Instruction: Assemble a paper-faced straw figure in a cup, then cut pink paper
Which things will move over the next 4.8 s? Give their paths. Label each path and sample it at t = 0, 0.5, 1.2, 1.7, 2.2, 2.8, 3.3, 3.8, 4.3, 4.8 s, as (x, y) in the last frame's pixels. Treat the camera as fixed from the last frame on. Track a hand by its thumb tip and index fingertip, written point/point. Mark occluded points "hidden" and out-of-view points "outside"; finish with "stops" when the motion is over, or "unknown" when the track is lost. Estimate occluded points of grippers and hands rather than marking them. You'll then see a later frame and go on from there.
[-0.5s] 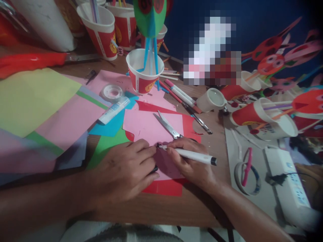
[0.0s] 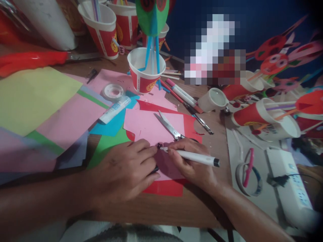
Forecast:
white marker pen: (192, 156) (197, 149) (192, 151) (189, 152) (189, 153) (189, 153) (189, 154) stops
black marker cap: (154, 171) (153, 169) (153, 169) (153, 170) (153, 169) (151, 166) (150, 165) (146, 158) stops
left hand: (158, 171)/(152, 169) (156, 170)/(152, 168) (158, 170)/(155, 167) (157, 169)/(154, 167) (158, 169)/(156, 167) (157, 166)/(154, 166) (157, 166)/(154, 166) (154, 159)/(154, 160) (156, 161)/(156, 161) (155, 160)/(157, 159)
right hand: (170, 149)/(170, 153) (175, 145)/(174, 144) (173, 147)/(172, 149) (170, 147)/(169, 149) (170, 148)/(168, 150) (170, 148)/(168, 150) (170, 150)/(168, 151) (170, 150)/(169, 153) stops

